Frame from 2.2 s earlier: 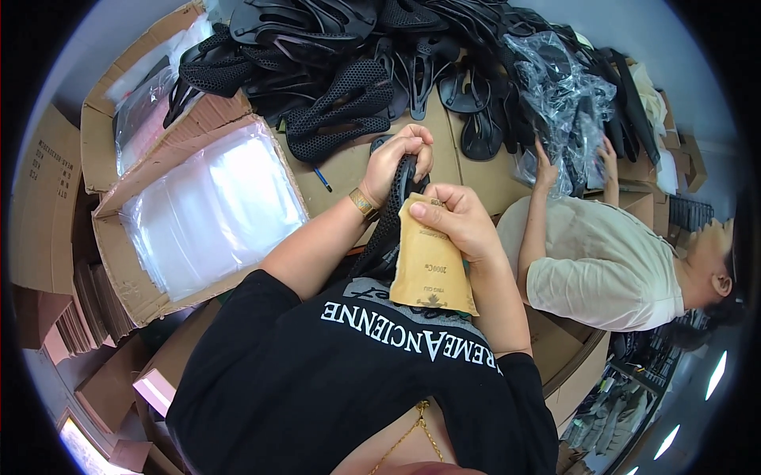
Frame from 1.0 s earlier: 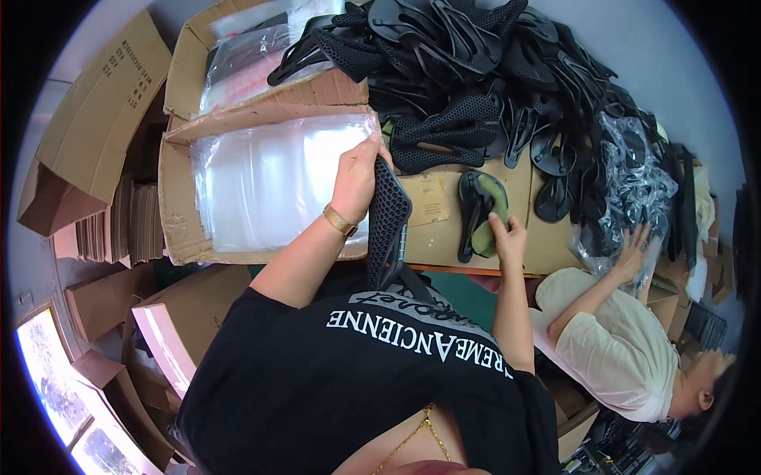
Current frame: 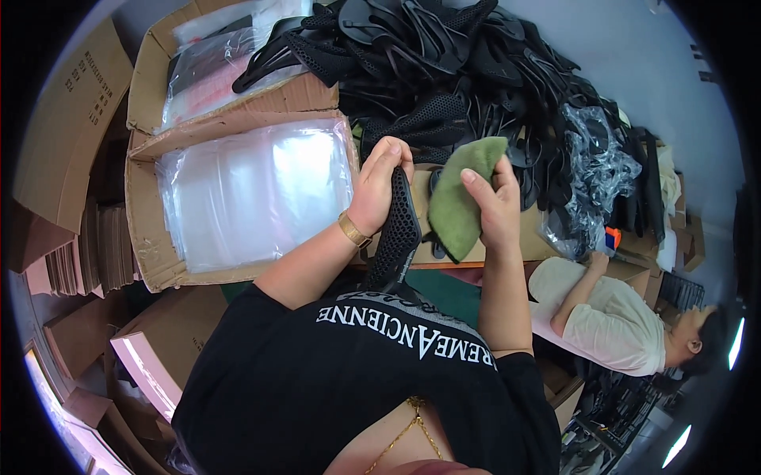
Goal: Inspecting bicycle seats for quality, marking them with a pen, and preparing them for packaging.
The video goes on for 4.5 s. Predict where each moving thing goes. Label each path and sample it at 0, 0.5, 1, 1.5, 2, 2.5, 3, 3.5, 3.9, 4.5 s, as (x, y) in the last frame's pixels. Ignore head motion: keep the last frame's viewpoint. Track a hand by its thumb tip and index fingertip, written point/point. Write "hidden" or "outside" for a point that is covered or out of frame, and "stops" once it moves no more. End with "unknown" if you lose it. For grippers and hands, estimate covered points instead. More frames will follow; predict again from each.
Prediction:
black mesh bicycle saddle: (398, 228) (376, 242) (351, 216) (364, 224) (355, 220) (338, 223) (319, 212) (337, 200) (359, 205) (369, 220)
tan sandpaper sheet: (406, 197) (406, 197) (406, 197) (406, 197) (406, 197) (406, 197) (388, 206) (382, 199) stops
green cloth: (461, 196) (377, 236) (461, 234) (418, 200) (396, 225) (428, 203) (412, 235) stops
blue pen: (374, 195) (374, 195) (374, 195) (374, 195) (374, 195) (374, 195) (374, 195) (380, 176) (457, 143) (433, 191)
left hand: (394, 145)/(407, 161) (376, 146)/(388, 157) (320, 126)/(337, 152) (364, 139)/(370, 173) (349, 139)/(359, 174) (318, 138)/(330, 171) (298, 137)/(309, 165) (323, 126)/(334, 157) (355, 132)/(361, 162) (375, 142)/(376, 170)
right hand: (465, 171)/(467, 156) (400, 268)/(417, 260) (463, 217)/(463, 214) (429, 200)/(427, 181) (416, 243)/(401, 225) (429, 219)/(429, 199) (377, 222)/(377, 209) (390, 169)/(391, 166) (447, 147)/(432, 138) (401, 196)/(404, 194)

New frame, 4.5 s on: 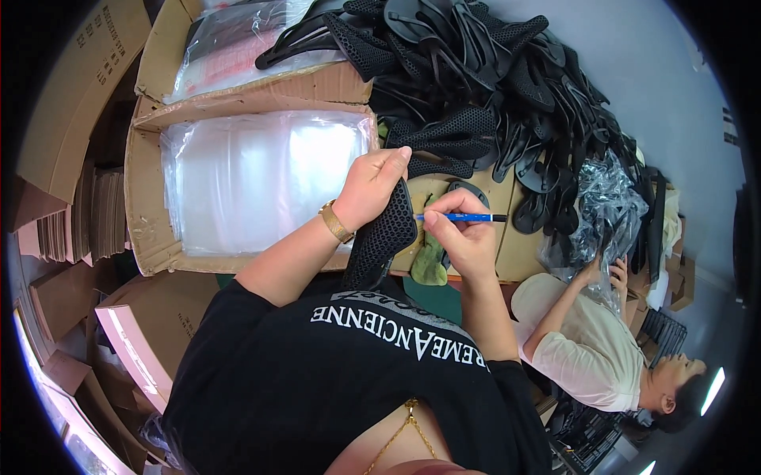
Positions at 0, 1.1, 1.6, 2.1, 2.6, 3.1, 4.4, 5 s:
black mesh bicycle saddle: (386, 232) (386, 237) (388, 235) (387, 234) (387, 235) (389, 238) (380, 237) (370, 229)
blue pen: (461, 217) (462, 216) (465, 216) (463, 213) (461, 212) (464, 213) (441, 214) (468, 177)
left hand: (406, 151)/(400, 180) (412, 158)/(405, 190) (414, 157)/(407, 189) (414, 155)/(408, 189) (415, 158)/(409, 191) (417, 162)/(410, 192) (405, 159)/(401, 190) (378, 150)/(375, 182)
right hand: (427, 215)/(429, 213) (428, 217)/(431, 215) (431, 217)/(434, 213) (429, 215)/(432, 212) (426, 214)/(431, 209) (428, 217)/(431, 214) (407, 222)/(408, 212) (452, 174)/(446, 181)

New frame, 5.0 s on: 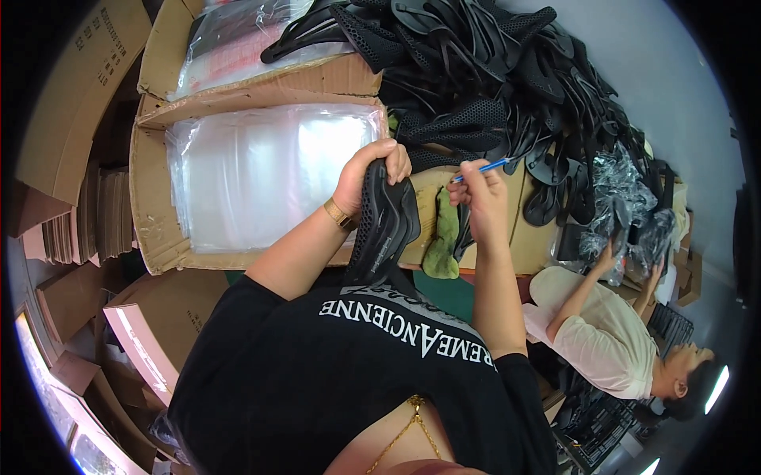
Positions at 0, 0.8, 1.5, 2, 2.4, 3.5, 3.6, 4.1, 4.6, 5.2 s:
black mesh bicycle saddle: (384, 222) (378, 219) (375, 214) (401, 181) (451, 194) (472, 198) (472, 197) (452, 192) (389, 183) (400, 196)
blue pen: (482, 170) (440, 183) (414, 193) stops
clear plastic bag: hidden hidden hidden hidden (353, 179) (353, 179) (353, 179) (345, 183) (362, 235) (361, 219)
left hand: (391, 143)/(388, 174) (391, 138)/(398, 172) (396, 131)/(399, 162) (390, 105)/(395, 108) (361, 164)/(348, 160) (352, 179)/(340, 174) (351, 178)/(340, 175) (336, 177)/(331, 175) (349, 196)/(353, 193) (365, 115)/(389, 123)
right hand: (465, 167)/(459, 173) (405, 210)/(416, 197) (413, 238)/(420, 238) (417, 241)/(404, 220) (469, 248)/(445, 230) (493, 236)/(460, 229) (493, 235)/(460, 229) (469, 238)/(460, 228) (419, 263)/(404, 229) (444, 274)/(431, 245)

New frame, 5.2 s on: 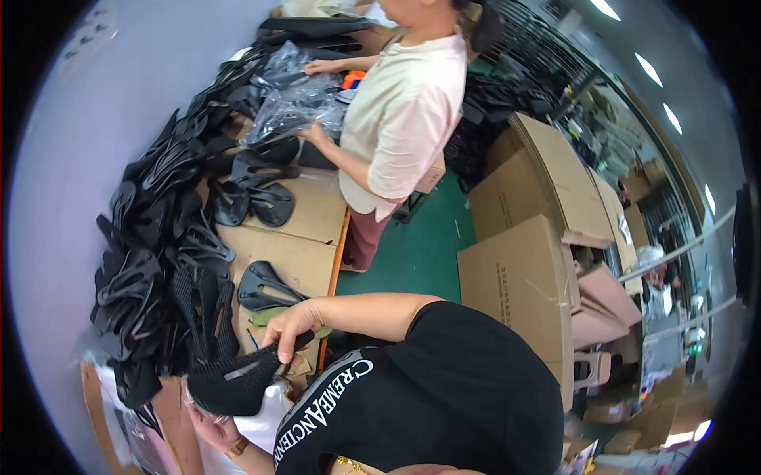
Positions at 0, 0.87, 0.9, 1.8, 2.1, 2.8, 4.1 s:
black mesh bicycle saddle: (241, 378) (240, 304) (247, 306) (252, 130) (252, 130) (252, 130) hidden
clear plastic bag: (259, 410) (244, 307) (246, 310) (250, 130) (250, 130) (250, 130) hidden
black mesh bicycle saddle: (271, 289) (271, 289) (271, 289) (271, 289) (262, 285) (212, 356) (209, 391)
left hand: (188, 399)/(191, 383) (282, 326)/(287, 322) (271, 324)/(279, 319) (299, 345)/(298, 341) (294, 352)/(291, 347) (221, 380)/(195, 371) (202, 392)/(196, 379)
right hand: (287, 362)/(270, 365) (290, 330)/(276, 302) (295, 333)/(274, 304) (280, 279)/(273, 247) (289, 296)/(276, 253) (256, 320)/(252, 341) (239, 350)/(245, 374)

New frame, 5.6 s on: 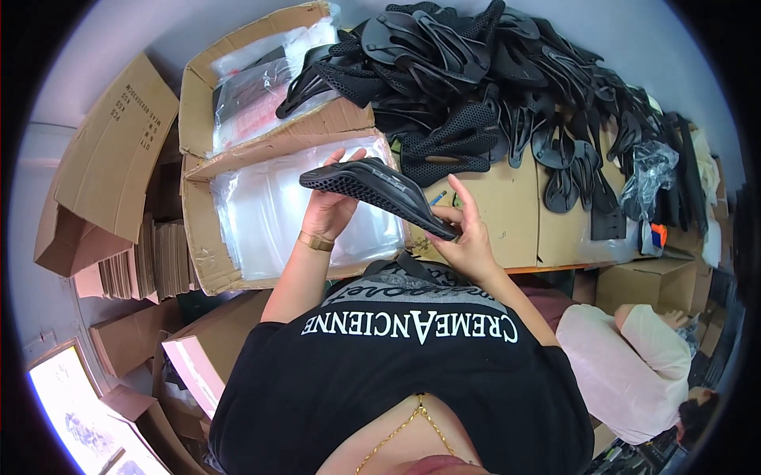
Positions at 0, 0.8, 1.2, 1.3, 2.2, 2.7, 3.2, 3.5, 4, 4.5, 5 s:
black mesh bicycle saddle: (378, 192) (416, 185) (515, 150) (510, 148) (352, 205) (390, 178) (414, 145) (437, 152) (447, 126) (526, 153) (612, 156)
clear plastic bag: hidden (361, 207) (357, 196) (358, 195) (355, 238) (350, 209) (395, 164) (414, 156) (441, 124) (517, 171) (612, 154)
left hand: (345, 192)/(345, 150) (393, 190)/(380, 157) (368, 200)/(353, 196) (366, 200)/(353, 198) (363, 210)/(373, 207) (318, 156)/(326, 163) (393, 134)/(393, 132) (420, 124)/(421, 125) (494, 201)/(494, 194) (526, 255)/(525, 257) (424, 220)/(427, 221)
right hand: (428, 235)/(452, 179) (451, 225)/(467, 181) (493, 210)/(502, 188) (493, 209)/(503, 187) (407, 244)/(381, 220) (420, 232)/(433, 187) (454, 208)/(468, 160) (465, 206)/(481, 160) (471, 185)/(477, 164) (530, 175)/(526, 174) (488, 141)/(479, 149)

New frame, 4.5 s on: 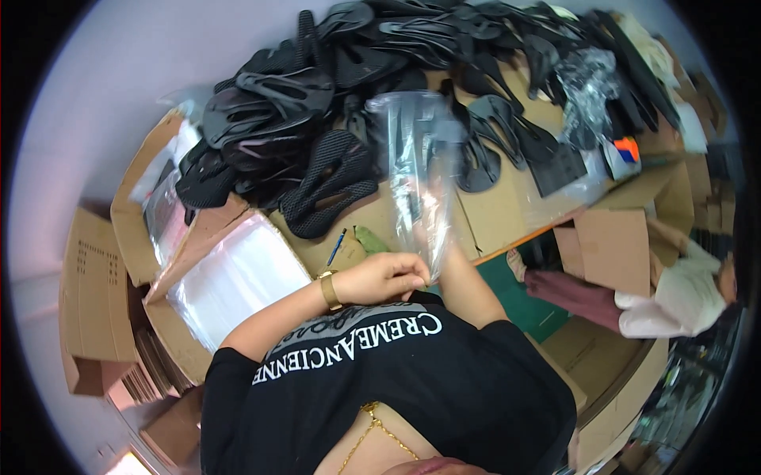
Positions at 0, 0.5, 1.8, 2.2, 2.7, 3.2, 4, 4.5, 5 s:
black mesh bicycle saddle: (419, 148) (535, 98) stops
clear plastic bag: (416, 172) (534, 96) stops
black mesh bicycle saddle: (326, 175) (326, 175) (311, 237) (290, 250) (302, 242) (305, 243) (283, 253) (267, 256) (271, 257)
left hand: (419, 280)/(424, 279) (323, 271)/(330, 269) (281, 266)/(282, 251) (273, 260)/(269, 249) (273, 281)/(264, 273) (270, 285)/(262, 276) (255, 267)/(245, 252) (250, 267)/(242, 251) (256, 268)/(249, 253)
right hand: (416, 177)/(416, 176) (365, 161)/(359, 173) (341, 295)/(321, 287) (332, 308)/(318, 294) (347, 296)/(338, 266) (354, 289)/(345, 260) (340, 274)/(340, 249) (321, 281)/(325, 257) (320, 284)/(324, 264)

